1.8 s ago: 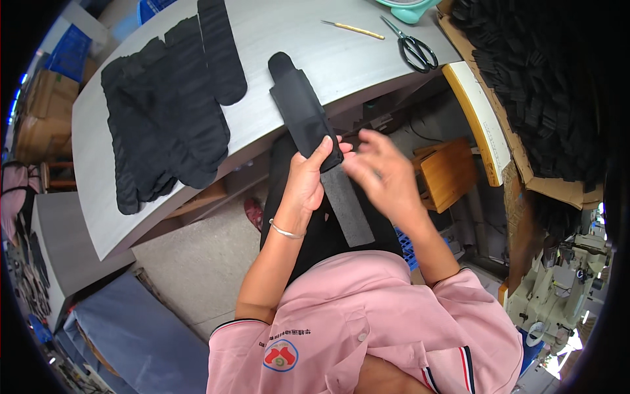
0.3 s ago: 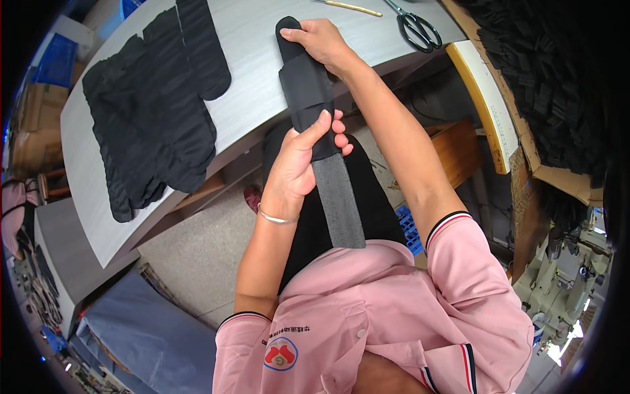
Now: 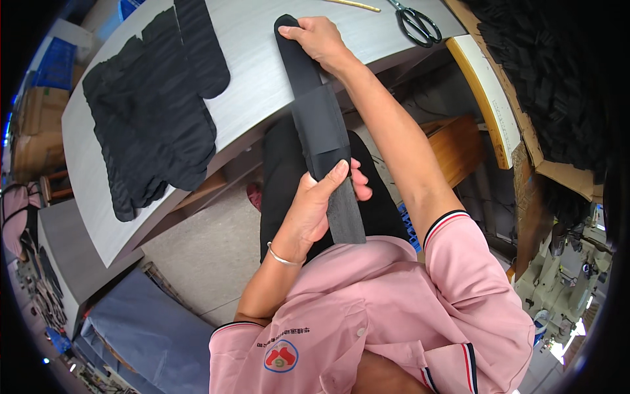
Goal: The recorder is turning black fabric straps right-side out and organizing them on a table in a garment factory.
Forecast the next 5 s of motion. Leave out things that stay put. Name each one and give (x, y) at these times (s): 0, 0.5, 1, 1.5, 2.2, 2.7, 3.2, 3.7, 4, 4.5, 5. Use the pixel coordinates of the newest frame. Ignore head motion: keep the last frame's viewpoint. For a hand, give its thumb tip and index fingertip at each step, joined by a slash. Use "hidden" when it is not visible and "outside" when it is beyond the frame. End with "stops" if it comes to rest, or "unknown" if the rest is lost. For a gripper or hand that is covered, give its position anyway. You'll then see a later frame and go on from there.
black padded fabric strap: (314, 103) (315, 111) (311, 105) (315, 111) (314, 110) (291, 98) (297, 97) (293, 85) (298, 82) (304, 90) (299, 90)
gray foam strip: (345, 215) (344, 221) (334, 213) (345, 226) (343, 214) (336, 184) (355, 173) (344, 172) (344, 159) hidden hidden
left hand: (345, 158)/(355, 161) (344, 175)/(355, 174) (281, 152)/(340, 143) (346, 182)/(357, 184) (334, 147)/(352, 148) (336, 143)/(344, 140) (348, 135)/(351, 128) (335, 123)/(343, 122) (333, 109)/(344, 113) (371, 183)/(377, 179) (325, 119)/(341, 121)
right hand: (280, 31)/(296, 42) (280, 27)/(298, 39) (282, 26)/(300, 39) (279, 28)/(298, 39) (279, 20)/(292, 25) (296, 23)/(301, 32) (362, 162)/(358, 168) (326, 46)/(327, 53) (259, 31)/(281, 43) (264, 25)/(284, 37) (263, 27)/(283, 39)

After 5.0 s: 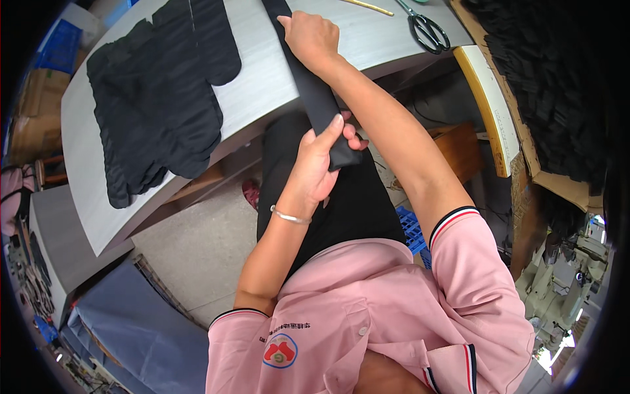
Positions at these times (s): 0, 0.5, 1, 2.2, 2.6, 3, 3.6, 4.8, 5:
black padded fabric strap: (310, 84) (311, 96) (306, 86) (304, 83) (332, 115) (338, 126) (329, 117) (384, 161) (381, 168)
wooden-handled awl: (368, 6) (368, 6) (368, 6) (368, 6) (368, 6) (368, 6) (368, 6) (392, 74) (400, 65)
left hand: (336, 114)/(351, 118) (320, 175)/(325, 167) (322, 152)/(318, 146) (315, 83)/(322, 87) (263, 22)/(271, 27) (294, 39)/(296, 39) (257, 67)/(269, 60) (347, 138)/(331, 121) (324, 121)/(320, 100)
right hand: (278, 19)/(296, 32) (280, 16)/(294, 23) (310, 77)/(325, 90) (349, 166)/(345, 181) (388, 200)/(389, 210) (348, 139)/(345, 129) (343, 114)/(340, 106) (350, 105)/(348, 100) (353, 90)/(351, 94)

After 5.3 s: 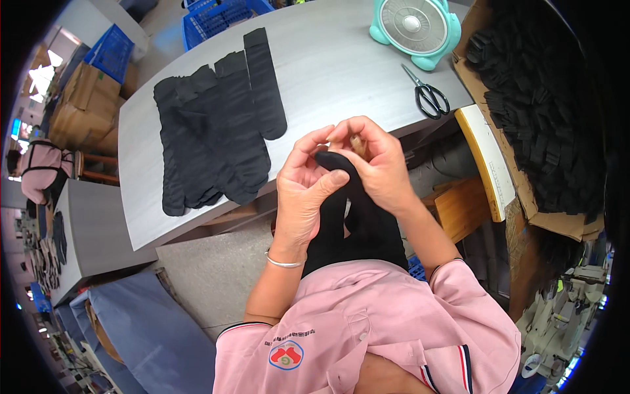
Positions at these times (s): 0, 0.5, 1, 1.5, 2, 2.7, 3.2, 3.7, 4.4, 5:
black padded fabric strap: (362, 207) (348, 207) (351, 212) (351, 213) (348, 193) (330, 166) (330, 169) (332, 165) (320, 150) (323, 158)
wooden-handled awl: (357, 145) (358, 156) (386, 153) (386, 160) (362, 168) (363, 179) (365, 184) (379, 213) (373, 205) (386, 214)
left hand: (342, 171)/(324, 132) (312, 160)/(315, 147) (326, 167)/(329, 152) (333, 167)/(331, 157) (319, 131)/(322, 125) (334, 104)/(303, 78) unknown
right hand: (333, 151)/(334, 139) (355, 155)/(343, 138) (367, 161)/(353, 151) (357, 166)/(351, 150) (329, 169)/(348, 173) (339, 184)/(354, 189) (341, 191)/(358, 192) (352, 213)/(369, 211) (353, 202)/(355, 202) (366, 213)/(375, 196)

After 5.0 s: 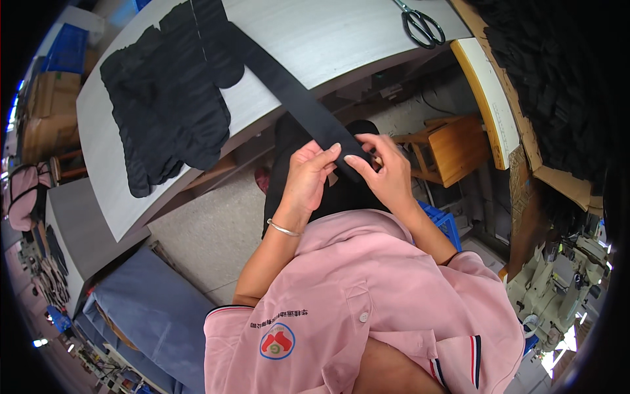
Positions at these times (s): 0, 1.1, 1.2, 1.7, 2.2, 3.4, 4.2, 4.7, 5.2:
black padded fabric strap: (295, 98) (324, 122) (322, 117) (328, 123) (321, 117) (317, 103) (450, 173) hidden hidden
wooden-handled awl: (377, 161) (409, 200) (407, 194) (412, 199) (381, 172) (372, 168) (446, 209) (423, 224) (334, 35)
flat black fabric sleeve: (218, 41) (218, 41) (218, 41) (218, 41) (218, 41) (218, 41) (218, 41) (218, 41) (247, 11)
left hand: (336, 144)/(339, 138) (246, 48)/(250, 48) (242, 42)/(247, 40) (239, 28)/(245, 30) (324, 57)/(298, 32) (333, 147)/(329, 145) (356, 161)/(354, 149) (258, 96)/(256, 88) (274, 97)/(268, 82)
right hand: (353, 160)/(362, 139) (391, 202)/(398, 206) (386, 196)/(397, 202) (390, 200)/(409, 211) (358, 179)/(370, 183) (342, 167)/(341, 167) (433, 208)/(436, 211) (417, 221)/(421, 219) (312, 35)/(311, 32)

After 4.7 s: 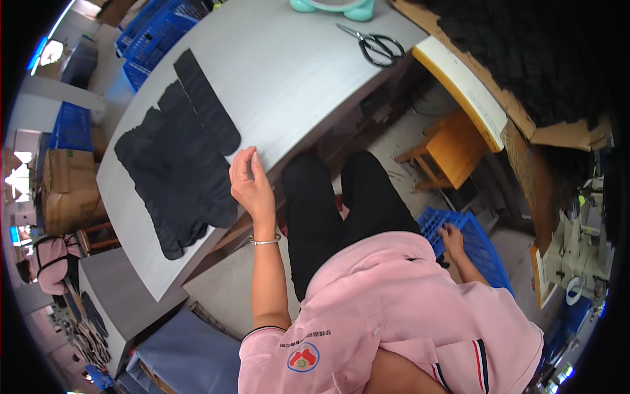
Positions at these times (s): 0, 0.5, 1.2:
wooden-handled awl: (446, 230) (307, 83) (298, 68)
flat black fabric sleeve: (207, 101) (222, 100) (228, 100)
left hand: (257, 156)/(254, 149) (272, 154)/(263, 142) (268, 153)/(262, 147)
right hand: (439, 229)/(443, 225) (289, 89)/(287, 86) (511, 62)/(510, 56)

